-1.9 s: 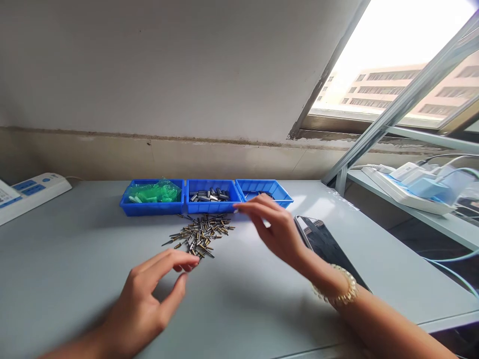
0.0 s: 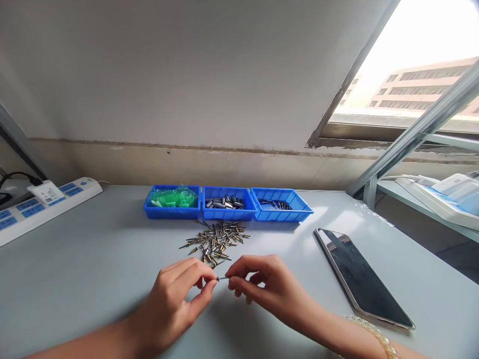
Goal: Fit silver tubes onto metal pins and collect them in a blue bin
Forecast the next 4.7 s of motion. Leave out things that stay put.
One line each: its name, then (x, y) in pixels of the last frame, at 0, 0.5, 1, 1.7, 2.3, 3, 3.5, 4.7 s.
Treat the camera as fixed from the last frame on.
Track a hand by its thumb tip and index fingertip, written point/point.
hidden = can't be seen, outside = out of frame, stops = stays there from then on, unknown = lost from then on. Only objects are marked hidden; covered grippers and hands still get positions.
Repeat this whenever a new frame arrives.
metal pin with silver tube: (222, 278) (227, 285) (227, 286) (226, 296) (226, 305) (263, 220) hidden hidden
left hand: (208, 279)/(216, 288) (216, 290)/(226, 295) (223, 304)/(222, 288) (236, 320)/(233, 325) (217, 303)/(223, 315) (207, 286)/(220, 290) (207, 271)/(211, 272) (218, 286)/(223, 297)
right hand: (229, 282)/(226, 288) (231, 278)/(232, 287) (235, 290)/(232, 300) (223, 326)/(222, 330) (222, 303)/(221, 309) (269, 217)/(266, 218) (262, 224)/(251, 224) (229, 284)/(228, 292)

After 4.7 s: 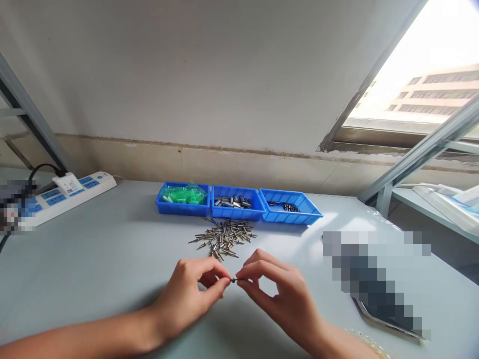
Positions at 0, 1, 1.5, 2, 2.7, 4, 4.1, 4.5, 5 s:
metal pin with silver tube: (234, 280) (268, 219) (279, 198) hidden hidden hidden hidden hidden hidden
metal pin with silver tube: hidden (201, 233) (198, 233) (208, 233) (231, 299) (249, 263) (263, 221) hidden hidden
left hand: (227, 278)/(232, 289) (231, 302)/(245, 293) (196, 236)/(202, 238) (203, 232)/(207, 240) (253, 301)/(252, 307) (232, 272)/(244, 276) (215, 242)/(224, 243) (200, 230)/(205, 236) (211, 232)/(214, 238)
right hand: (239, 277)/(238, 284) (239, 292)/(235, 300) (286, 196)/(279, 192) (245, 250)/(236, 235) (231, 303)/(231, 300) (247, 259)/(241, 263) (268, 222)/(257, 222) (286, 209)/(274, 203) (258, 250)/(246, 229)

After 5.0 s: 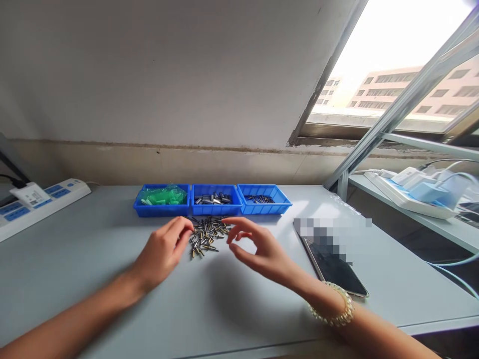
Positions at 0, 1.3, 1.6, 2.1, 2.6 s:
metal pin with silver tube: (192, 232) hidden (215, 271) (214, 265) (213, 259)
left hand: (188, 231)/(192, 237) (228, 290)/(220, 292) (217, 279)/(213, 278) (228, 294)/(217, 295) (209, 264)/(209, 266)
right hand: (232, 242)/(220, 224) (213, 285)/(210, 289) (212, 275)/(220, 280) (210, 297)/(209, 298) (217, 260)/(217, 263)

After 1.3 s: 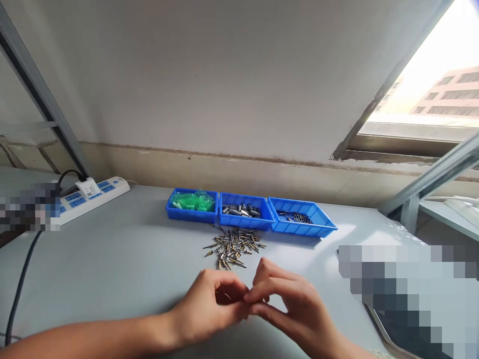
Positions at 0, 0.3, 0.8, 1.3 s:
metal pin with silver tube: hidden (249, 291) (247, 283) (245, 277)
left hand: (265, 317)/(252, 315) (250, 300)/(245, 297) (264, 321)/(250, 318) (242, 281)/(241, 283)
right hand: (250, 308)/(245, 310) (246, 294)/(253, 302) (247, 320)/(244, 320) (250, 278)/(249, 282)

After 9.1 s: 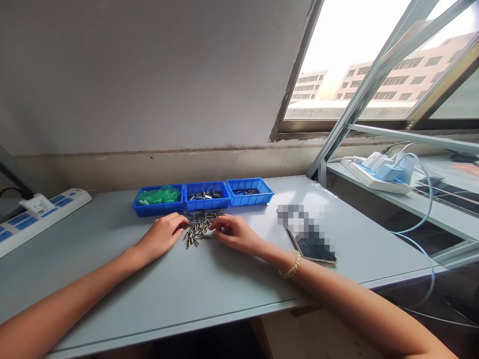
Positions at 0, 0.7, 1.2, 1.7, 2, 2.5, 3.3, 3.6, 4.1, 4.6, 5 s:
metal pin with silver tube: hidden (203, 250) hidden hidden hidden (204, 251) (218, 207) (234, 189) hidden hidden hidden
left hand: (183, 229)/(189, 229) (203, 250)/(202, 253) (200, 247)/(199, 249) (213, 252)/(210, 256) (216, 260)/(206, 260) (199, 254)/(199, 251) (183, 228)/(184, 223) (184, 230)/(190, 233) (182, 232)/(188, 234) (200, 251)/(201, 249) (212, 266)/(209, 265)
right hand: (219, 234)/(210, 234) (197, 249)/(201, 252) (202, 252)/(205, 242) (208, 253)/(205, 245) (205, 258)/(201, 259) (202, 257)/(206, 255) (224, 205)/(221, 209) (239, 189)/(234, 191) (222, 220)/(217, 225) (206, 249)/(203, 251) (207, 258)/(205, 263)

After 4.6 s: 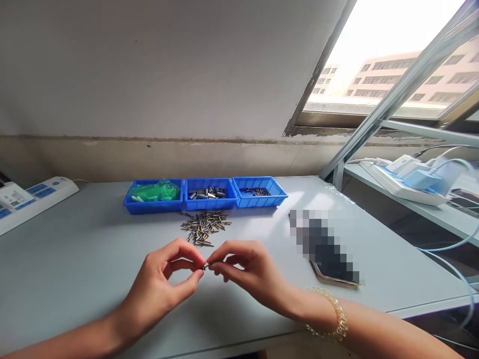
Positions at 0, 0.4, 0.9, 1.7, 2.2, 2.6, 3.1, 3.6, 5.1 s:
metal pin with silver tube: (206, 266) (206, 267) (205, 268) (215, 233) hidden hidden hidden hidden hidden
metal pin with silver tube: hidden hidden hidden hidden hidden (190, 247) (184, 232) hidden (211, 242)
left hand: (201, 269)/(203, 268) (216, 290)/(212, 288) (201, 271)/(202, 278) (192, 260)/(201, 258) (183, 247)/(192, 254) (185, 247)/(186, 258) (177, 233)/(179, 237) (223, 291)/(217, 292) (195, 265)/(203, 252)
right hand: (209, 267)/(205, 268) (211, 282)/(208, 290) (210, 271)/(207, 274) (224, 234)/(215, 236) (243, 208)/(232, 204) (236, 223)/(223, 225) (222, 244)/(213, 230) (203, 295)/(202, 300) (218, 240)/(215, 245)

